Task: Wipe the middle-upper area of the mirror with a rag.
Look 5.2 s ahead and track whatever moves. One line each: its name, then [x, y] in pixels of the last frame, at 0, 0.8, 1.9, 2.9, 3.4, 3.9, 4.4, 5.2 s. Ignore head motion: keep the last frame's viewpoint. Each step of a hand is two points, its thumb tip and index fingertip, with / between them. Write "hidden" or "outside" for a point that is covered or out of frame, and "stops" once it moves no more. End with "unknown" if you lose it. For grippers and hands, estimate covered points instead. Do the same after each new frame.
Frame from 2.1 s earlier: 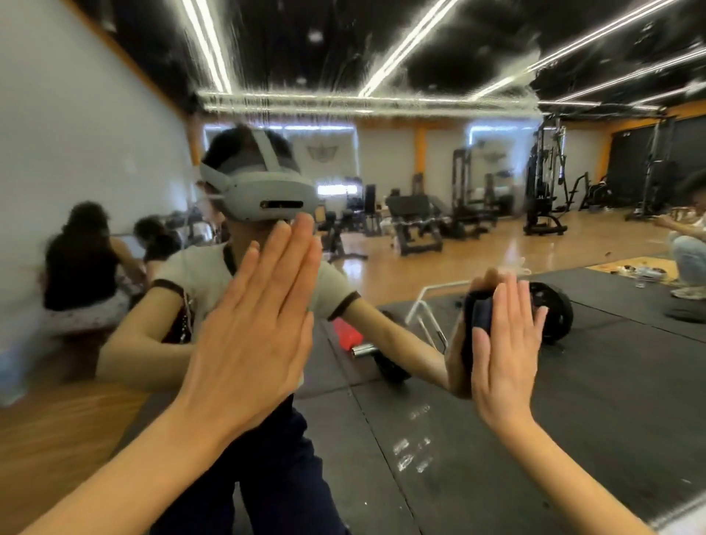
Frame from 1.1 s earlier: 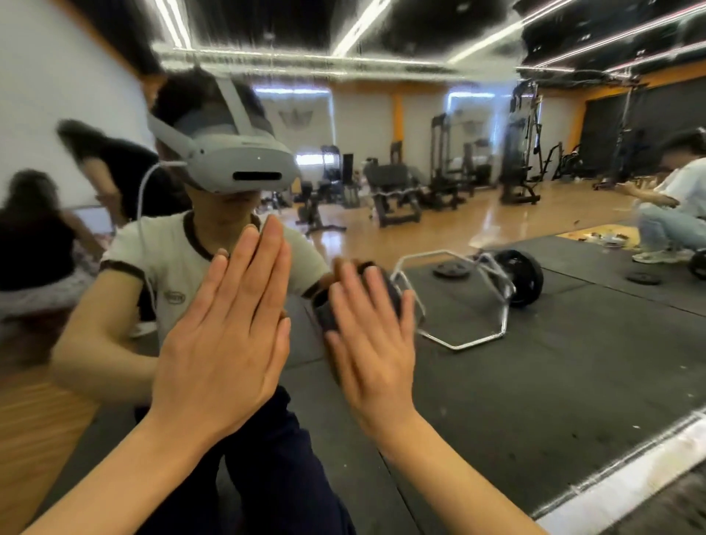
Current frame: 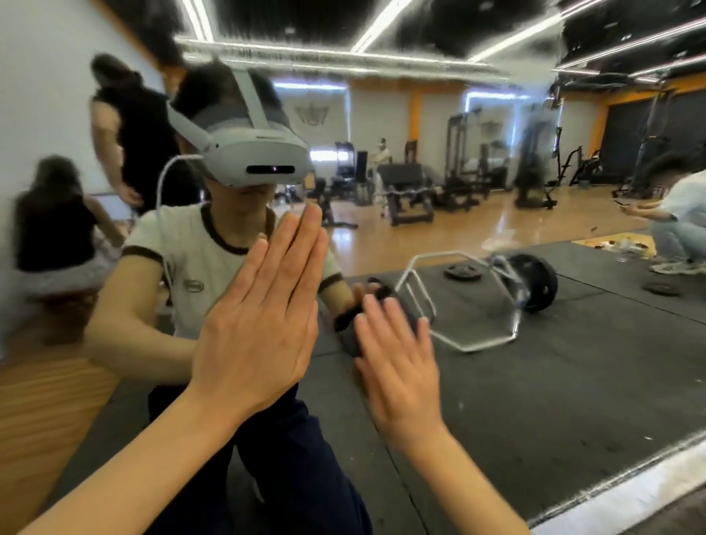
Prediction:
dark folded rag: [377, 324] [391, 305] [186, 278] [158, 367] [81, 329] outside outside [74, 346]
left hand: [313, 286]/[314, 216] [149, 349]/[113, 269] [145, 346]/[103, 274] [21, 398]/outside outside outside outside outside
right hand: [368, 343]/[371, 299] [381, 308]/[411, 260] [175, 301]/[170, 250] [153, 383]/[120, 345] [80, 352]/[41, 299] outside outside [48, 344]/[89, 289]

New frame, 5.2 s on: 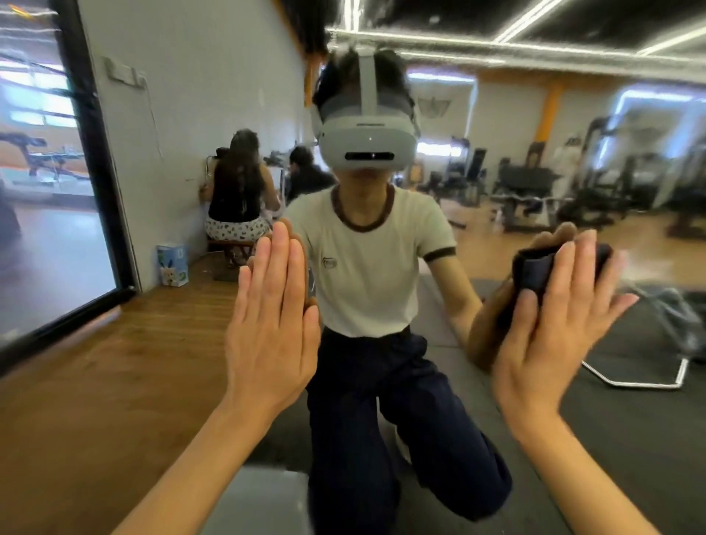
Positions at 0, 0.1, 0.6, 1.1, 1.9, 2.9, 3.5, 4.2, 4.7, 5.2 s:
dark folded rag: [554, 285] [437, 266] [498, 311] [557, 325] [406, 266] [404, 341] [549, 385] [531, 416] [587, 422] [611, 429]
left hand: [307, 294]/[281, 231] [305, 294]/[279, 233] [314, 307]/[293, 248] [335, 334]/[314, 275] [320, 353]/[301, 301] [367, 383]/[354, 332] [371, 385]/[364, 335] [476, 415]/[462, 356] [486, 396]/[478, 346] [558, 412]/[572, 359]
right hand: [535, 279]/[574, 243] [411, 281]/[441, 230] [465, 322]/[499, 281] [533, 339]/[555, 295] [382, 280]/[392, 229] [391, 355]/[382, 311] [532, 395]/[543, 358] [511, 418]/[515, 382] [560, 430]/[568, 396] [585, 437]/[609, 405]

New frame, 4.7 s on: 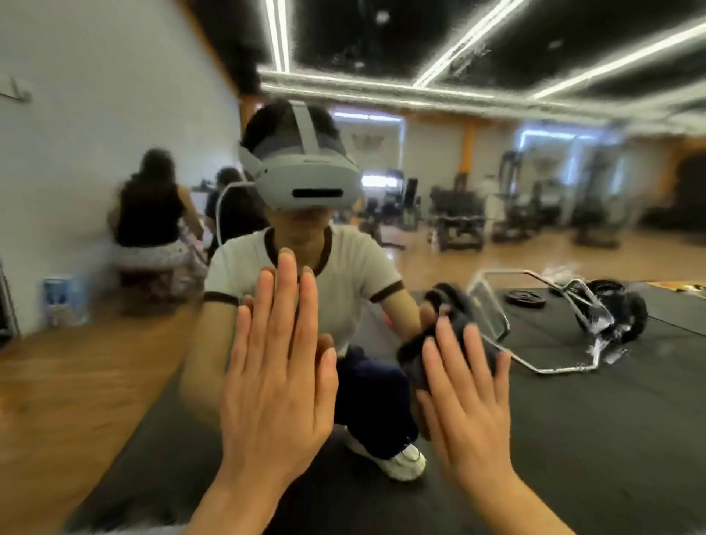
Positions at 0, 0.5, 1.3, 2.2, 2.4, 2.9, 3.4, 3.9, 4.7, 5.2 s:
dark folded rag: [448, 355] [475, 359] [561, 230] [610, 310] [639, 311] [588, 326] [586, 340] [652, 346] [642, 323] [620, 246]
left hand: [323, 337]/[297, 265] [410, 344]/[408, 267] [459, 334]/[465, 267] [501, 317]/[507, 252] [503, 316]/[513, 251] [502, 316]/[507, 250] [523, 314]/[537, 251] [524, 320]/[536, 254] [529, 320]/[535, 255] [532, 325]/[536, 256]
right hand: [423, 374]/[423, 326] [452, 378]/[466, 328] [552, 242]/[583, 192] [581, 329]/[587, 288] [606, 319]/[622, 275] [556, 342]/[568, 300] [559, 353]/[565, 320] [620, 341]/[645, 320] [607, 317]/[609, 302] [605, 256]/[596, 213]

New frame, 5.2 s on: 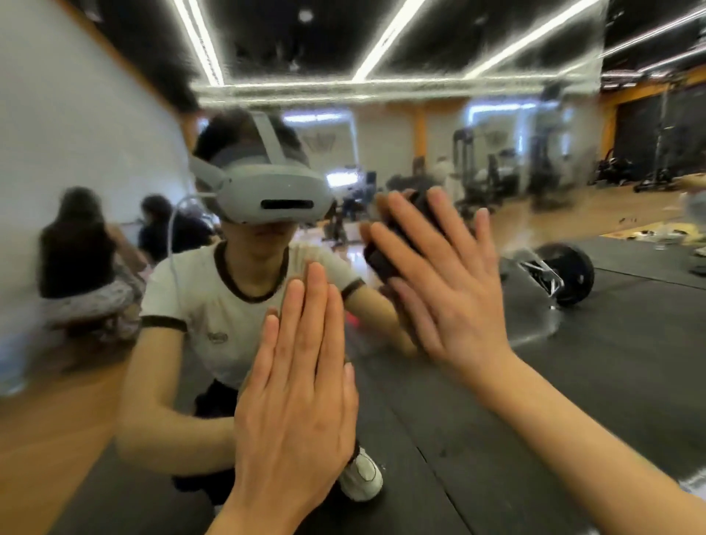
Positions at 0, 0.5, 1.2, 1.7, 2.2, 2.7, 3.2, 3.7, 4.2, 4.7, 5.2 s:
dark folded rag: [417, 243] [409, 286] [472, 300] [427, 313] [475, 239] [481, 171] [395, 161] [428, 233] [481, 301] [503, 340] [564, 328]
left hand: [340, 351]/[317, 273] [342, 356]/[321, 274] [347, 354]/[319, 272] [321, 327]/[291, 239] [301, 331]/[281, 244] [304, 335]/[282, 246] [302, 333]/[278, 254] [351, 321]/[332, 234] [386, 343]/[380, 263] [393, 342]/[384, 262] [458, 383]/[442, 316]
right hand: [404, 257]/[386, 208] [391, 312]/[388, 249] [457, 303]/[486, 288] [413, 331]/[430, 298] [466, 244]/[473, 181] [480, 173]/[487, 107] [395, 154]/[380, 81] [422, 238]/[406, 176] [454, 316]/[450, 259] [482, 353]/[481, 304] [530, 344]/[545, 290]

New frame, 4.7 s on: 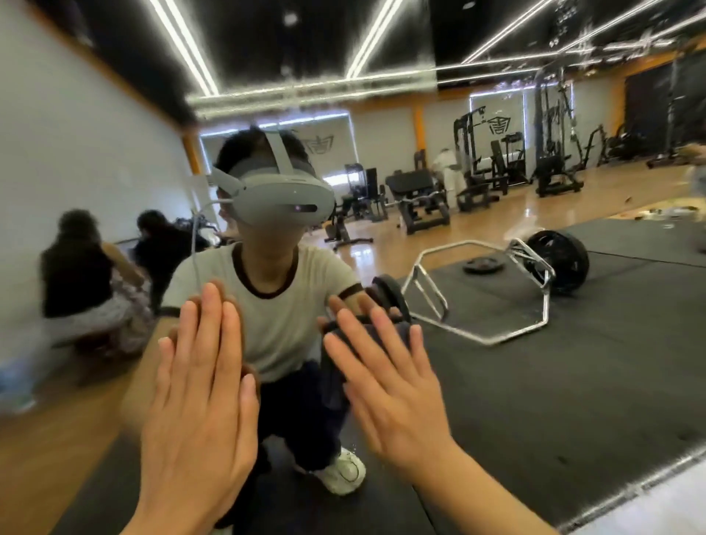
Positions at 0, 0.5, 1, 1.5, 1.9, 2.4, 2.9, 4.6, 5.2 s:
dark folded rag: [366, 357] [437, 340] [431, 211] [523, 390] [477, 322] [446, 330] [414, 340] [326, 412] [411, 418]
left hand: [243, 368]/[221, 289] [319, 405]/[301, 337] [335, 393]/[310, 334] [348, 436]/[322, 370] [354, 433]/[322, 368] [349, 439]/[319, 371] [340, 453]/[310, 384] [178, 476]/[130, 418] [152, 499]/[107, 432]
right hand: [352, 371]/[337, 323] [411, 357]/[413, 302] [403, 215]/[417, 151] [498, 403]/[489, 363] [457, 336]/[467, 279] [434, 337]/[443, 282] [396, 354]/[394, 299] [315, 421]/[315, 367] [402, 422]/[426, 367]

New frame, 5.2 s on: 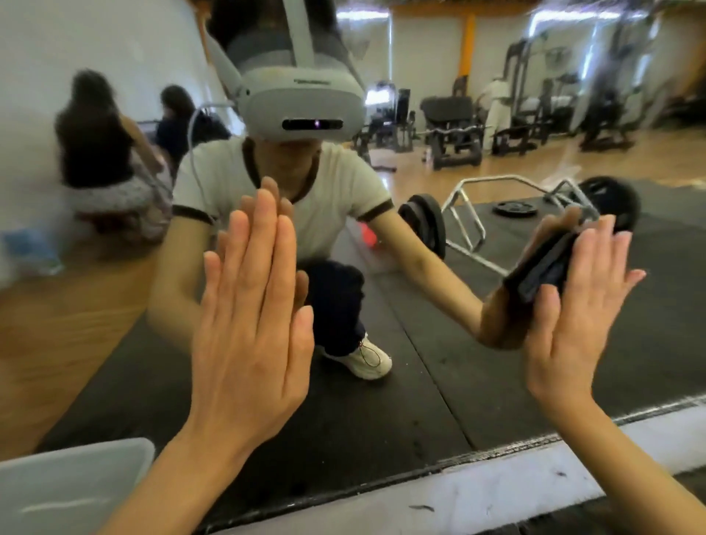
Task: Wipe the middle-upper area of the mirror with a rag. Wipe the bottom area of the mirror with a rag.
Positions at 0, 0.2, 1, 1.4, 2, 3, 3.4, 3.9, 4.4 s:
dark folded rag: [560, 274] [428, 295] [317, 325] [221, 345] [106, 358] outside [12, 269] outside outside
left hand: [300, 294]/[269, 205] [195, 322]/[138, 257] [173, 324]/[105, 256] [105, 351]/[45, 266] outside outside outside outside outside
right hand: [554, 274]/[592, 222] [401, 303]/[442, 238] [300, 347]/[281, 298] [191, 370]/[154, 316] [91, 393]/[2, 351] outside outside/[22, 189] outside outside

